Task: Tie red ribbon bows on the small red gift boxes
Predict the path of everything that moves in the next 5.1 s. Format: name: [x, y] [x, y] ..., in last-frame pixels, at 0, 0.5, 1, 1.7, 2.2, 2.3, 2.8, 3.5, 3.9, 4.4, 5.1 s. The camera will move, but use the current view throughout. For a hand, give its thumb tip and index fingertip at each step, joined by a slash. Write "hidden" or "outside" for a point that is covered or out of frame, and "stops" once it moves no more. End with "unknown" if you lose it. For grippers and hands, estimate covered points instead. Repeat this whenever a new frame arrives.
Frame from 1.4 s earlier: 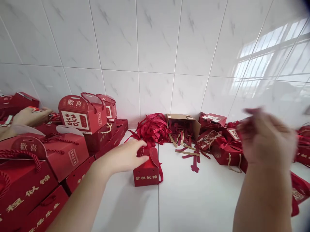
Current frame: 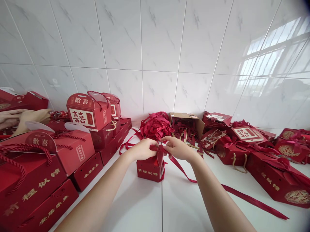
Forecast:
small red gift box: [150, 165] [150, 165] [150, 164] [150, 162] [171, 172] [171, 172] [171, 174] stops
red satin ribbon: [180, 168] [179, 166] [174, 167] [183, 124] [222, 129] [203, 138] [185, 162] [181, 161] [179, 161] [178, 159] [175, 160]
left hand: [160, 152]/[162, 149] [158, 152]/[160, 149] [155, 145]/[155, 147] [147, 151]/[145, 153] [165, 154]/[162, 158] [166, 153]/[162, 155] [161, 152]/[160, 149] [161, 155]/[161, 148] [162, 155]/[162, 150] [162, 156]/[163, 151] [163, 151]/[162, 154]
right hand: [164, 147]/[160, 144] [163, 147]/[158, 142] [160, 144]/[156, 138] [188, 118]/[186, 124] [231, 115]/[228, 115] [207, 122]/[203, 124] [170, 154]/[172, 155] [169, 154]/[170, 156] [168, 155]/[171, 160] [165, 151]/[168, 156] [163, 153]/[165, 157]

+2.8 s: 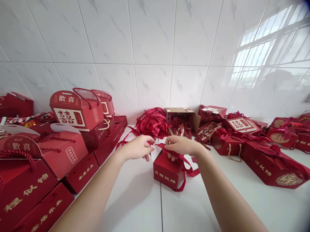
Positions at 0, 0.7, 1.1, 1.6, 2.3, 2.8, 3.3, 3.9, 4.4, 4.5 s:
small red gift box: [169, 169] [169, 170] [168, 169] [168, 170] [168, 170] [168, 168] [166, 166] [162, 162] stops
red satin ribbon: [181, 157] [178, 156] [175, 156] [174, 154] [172, 156] [149, 137] [174, 159] [169, 146] stops
left hand: [157, 148]/[156, 145] [157, 151]/[157, 145] [158, 151]/[158, 146] [158, 152]/[159, 147] [158, 147]/[158, 150] [133, 118]/[132, 120] [159, 150]/[158, 147] [158, 143]/[150, 150] [154, 144]/[143, 152] [153, 140]/[141, 148]
right hand: [166, 150]/[169, 150] [165, 150]/[167, 152] [164, 151]/[168, 155] [161, 147]/[164, 152] [159, 149]/[161, 153] [177, 142]/[178, 140] [173, 162]/[182, 162] [174, 145]/[185, 148] [180, 151]/[195, 149] [180, 146]/[197, 146]

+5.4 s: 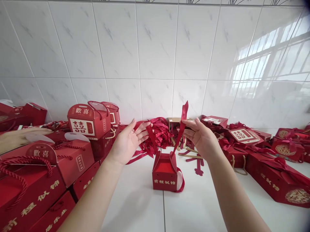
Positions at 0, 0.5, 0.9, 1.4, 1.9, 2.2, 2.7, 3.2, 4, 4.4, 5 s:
small red gift box: [165, 173] [163, 175] [170, 192] [166, 185] [164, 188] [164, 187] [166, 186] [169, 180] stops
red satin ribbon: [179, 137] [181, 136] [187, 137] [184, 138] [184, 141] [186, 140] [189, 140] [190, 139] [168, 141] [167, 138] [166, 139]
left hand: [139, 121]/[148, 122] [146, 135]/[148, 126] [145, 129]/[141, 115] [144, 127]/[133, 109] [142, 125]/[141, 122] [140, 123]/[139, 121] [134, 120]/[132, 119] [141, 123]/[138, 123] [166, 141]/[168, 139] [165, 139]/[169, 129] [164, 138]/[161, 128]
right hand: [196, 118]/[184, 121] [199, 118]/[193, 120] [203, 119]/[197, 119] [190, 127]/[198, 123] [191, 124]/[192, 125] [194, 121]/[194, 125] [202, 119]/[203, 123] [199, 120]/[200, 125] [169, 140]/[167, 145] [167, 142]/[168, 150] [169, 139]/[165, 143]

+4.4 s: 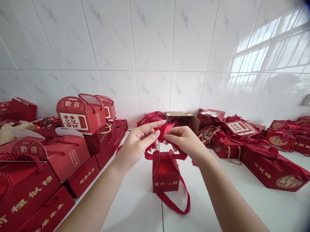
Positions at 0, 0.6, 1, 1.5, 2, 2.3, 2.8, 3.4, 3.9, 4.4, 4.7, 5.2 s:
small red gift box: [166, 173] [166, 173] [166, 173] [166, 173] [167, 175] [166, 175] [166, 176] [168, 181] stops
red satin ribbon: [164, 131] [163, 132] [160, 136] [165, 133] [166, 163] [166, 162] [165, 160] [166, 167] stops
left hand: [161, 131]/[165, 122] [160, 131]/[157, 121] [155, 128]/[155, 124] [155, 133]/[154, 113] [121, 163]/[125, 160] [140, 165]/[139, 163] [161, 163]/[159, 155] [162, 168]/[165, 159] [164, 170]/[165, 161] [157, 162]/[155, 156] [160, 170]/[152, 170] [162, 172]/[158, 174]
right hand: [164, 135]/[164, 143] [165, 131]/[161, 136] [168, 134]/[160, 136] [174, 128]/[169, 129] [216, 164]/[219, 171] [207, 159]/[207, 153] [174, 162]/[170, 150] [171, 175]/[167, 156] [172, 177]/[168, 164] [177, 165]/[176, 153] [177, 171]/[183, 168] [176, 171]/[185, 175]

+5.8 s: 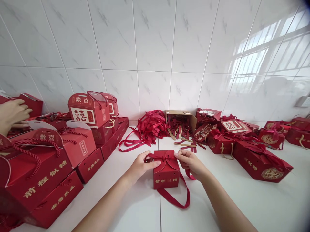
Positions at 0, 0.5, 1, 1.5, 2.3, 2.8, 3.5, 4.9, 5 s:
small red gift box: [166, 169] [167, 170] [166, 170] [172, 176] [173, 174] [172, 175] [171, 174] [170, 176] [170, 176]
red satin ribbon: [165, 157] [166, 157] [165, 158] [174, 156] [174, 155] [166, 157] [167, 156] [166, 157] [165, 157]
left hand: [162, 161]/[159, 158] [157, 156]/[151, 161] [155, 155]/[143, 163] [160, 161]/[152, 164] [168, 147]/[165, 134] [163, 155]/[163, 143] [162, 155]/[158, 163] [166, 160]/[164, 160] [165, 161]/[164, 161]
right hand: [175, 154]/[182, 160] [176, 156]/[186, 158] [179, 152]/[189, 160] [184, 152]/[181, 154] [177, 157]/[173, 152] [170, 156]/[167, 160] [174, 154]/[172, 158] [169, 155]/[170, 157] [169, 156]/[167, 156]

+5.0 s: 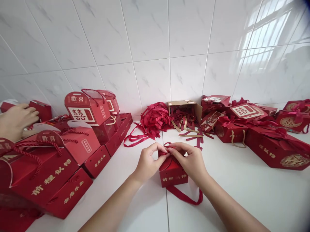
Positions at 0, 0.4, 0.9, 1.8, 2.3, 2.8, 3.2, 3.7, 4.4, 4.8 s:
small red gift box: [173, 169] [172, 170] [172, 169] [164, 175] [164, 183] stops
red satin ribbon: [167, 151] [167, 151] [168, 151] [168, 153] [168, 162] [168, 166] [167, 164] stops
left hand: [167, 154]/[166, 154] [164, 153]/[166, 153] [162, 153]/[166, 154] [165, 156]/[166, 157] [164, 163]/[167, 163] [163, 161]/[168, 162] [157, 158]/[159, 161] [159, 168]/[159, 165] [164, 164]/[161, 167] [166, 164]/[161, 165]
right hand: [170, 149]/[169, 149] [173, 151]/[168, 147] [173, 152]/[171, 154] [171, 152]/[168, 156] [176, 164]/[171, 154] [176, 161]/[161, 162] [177, 163]/[161, 171] [175, 165]/[161, 174] [175, 165]/[160, 174] [177, 163]/[162, 173]

